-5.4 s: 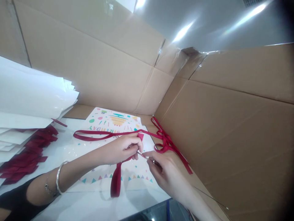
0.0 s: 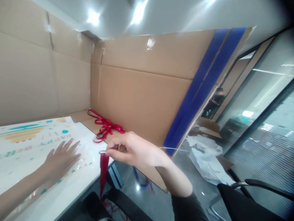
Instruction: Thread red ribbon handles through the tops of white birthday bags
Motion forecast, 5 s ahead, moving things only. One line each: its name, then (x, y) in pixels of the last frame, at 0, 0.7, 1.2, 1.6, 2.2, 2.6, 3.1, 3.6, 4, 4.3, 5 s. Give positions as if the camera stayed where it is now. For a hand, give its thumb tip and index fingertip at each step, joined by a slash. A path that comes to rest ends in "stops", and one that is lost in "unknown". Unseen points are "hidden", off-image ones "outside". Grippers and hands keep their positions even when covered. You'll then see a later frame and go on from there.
white birthday bag: (32, 157) outside outside outside (1, 190) (2, 189) outside outside outside outside outside
red ribbon: (104, 172) (99, 165) (91, 171) (88, 172) (88, 174) (89, 174) (86, 171) (93, 178) (94, 177) (99, 172) (93, 177)
thin metal threading rod: (158, 148) (140, 147) (128, 148) (125, 147) (123, 146) (124, 146) (121, 147) (117, 152) (111, 157) (110, 157) (101, 170)
left hand: (77, 154)/(79, 146) (83, 165)/(85, 162) (79, 168)/(76, 170) (78, 166)/(79, 172) (78, 169)/(83, 170) (80, 173)/(84, 166) (72, 192)/(86, 173) (71, 193)/(86, 174) (74, 190)/(86, 176) (84, 171)/(89, 171) (85, 174)/(89, 165)
right hand: (107, 155)/(109, 161) (100, 157)/(104, 161) (88, 162)/(90, 167) (88, 164)/(90, 168) (86, 165)/(90, 168) (85, 165)/(88, 165) (87, 166)/(83, 170) (108, 158)/(103, 162) (108, 158)/(105, 160) (111, 156)/(110, 160) (109, 166)/(109, 170)

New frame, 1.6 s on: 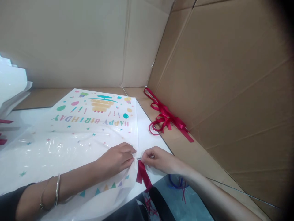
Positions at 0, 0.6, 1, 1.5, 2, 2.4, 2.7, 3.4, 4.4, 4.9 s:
white birthday bag: (80, 144) (84, 143) (84, 143) (80, 144) (77, 147) (79, 147) (77, 148) (70, 153) (86, 160) (87, 161)
red ribbon: (143, 174) (144, 174) (145, 174) (139, 170) (145, 190) (149, 195) (160, 194) (161, 204) outside outside
thin metal threading rod: (214, 181) (209, 176) (208, 174) (198, 169) (182, 166) (171, 166) (169, 164) (156, 176) (146, 189) (150, 193)
left hand: (134, 158)/(133, 162) (133, 163)/(137, 163) (134, 167)/(138, 158) (126, 188)/(141, 173) (126, 191)/(141, 177) (129, 189)/(141, 178) (139, 169)/(144, 171) (139, 171)/(143, 159) (138, 204)/(142, 165) (110, 202)/(121, 166)
right hand: (143, 160)/(146, 168) (142, 162)/(146, 169) (139, 159)/(143, 161) (141, 161)/(137, 164) (167, 165)/(159, 166) (167, 166)/(162, 165) (171, 165)/(169, 168) (168, 181)/(167, 184) (152, 194)/(151, 196) (161, 200)/(158, 201)

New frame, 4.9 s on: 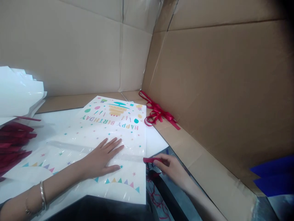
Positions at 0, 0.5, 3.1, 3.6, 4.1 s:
white birthday bag: (101, 140) (101, 140) (101, 111) (96, 117) (103, 117)
red ribbon: (150, 160) (145, 160) (62, 168) (62, 168) (93, 173)
thin metal threading rod: (146, 162) (149, 164) hidden (111, 159) (119, 161)
right hand: (153, 159)/(152, 163) (152, 163)/(149, 168) (60, 57)/(63, 57) (112, 143)/(97, 147) (112, 154)/(102, 159)

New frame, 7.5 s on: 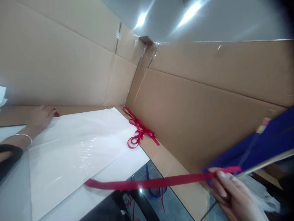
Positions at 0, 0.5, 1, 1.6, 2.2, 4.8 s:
white birthday bag: (77, 149) (87, 150) stops
red ribbon: (158, 183) (139, 192) (140, 178) (113, 157) (92, 159) (88, 219)
thin metal threading rod: (248, 152) (157, 129) (147, 129) (139, 159) (147, 190) (134, 174)
left hand: (58, 111)/(56, 114) (139, 134)/(139, 132) (138, 127)/(131, 122) (94, 100)/(108, 97) (91, 100)/(93, 100) (95, 180)/(97, 187)
right hand: (219, 171)/(209, 174) (151, 148)/(159, 159) (149, 149)/(143, 149) (141, 161)/(138, 161) (138, 190)/(134, 196) (137, 176)/(132, 175)

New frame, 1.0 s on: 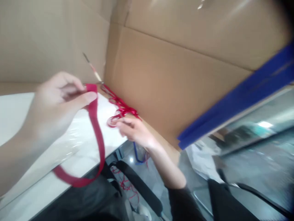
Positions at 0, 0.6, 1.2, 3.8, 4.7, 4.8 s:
red ribbon: (101, 157) (52, 138) (24, 147) (34, 212) (50, 190) (50, 187)
thin metal threading rod: (113, 101) (111, 137) (121, 163) (104, 153) (71, 165) (58, 169)
left hand: (96, 98)/(84, 92) outside outside (42, 169)/(49, 176) (46, 182)/(48, 192) (40, 164)/(51, 162)
right hand: (115, 124)/(110, 126) (111, 139)/(110, 139) (111, 165)/(108, 170) (107, 154)/(103, 153) (45, 177)/(56, 186) (49, 173)/(62, 181)

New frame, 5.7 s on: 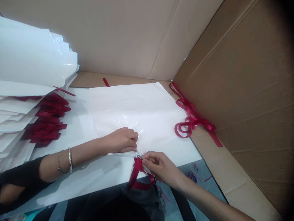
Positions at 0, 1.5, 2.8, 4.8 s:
white birthday bag: (131, 118) (128, 123) (131, 129) (149, 140)
red ribbon: (136, 174) (140, 176) (146, 187) (93, 105)
thin metal threading rod: (154, 181) (154, 205) (166, 193) hidden
left hand: (137, 149)/(134, 150) (139, 164)/(146, 151) (146, 171)/(148, 169) (156, 187)/(166, 162)
right hand: (139, 159)/(141, 165) (144, 160)/(141, 152) (174, 210)/(169, 208) unknown

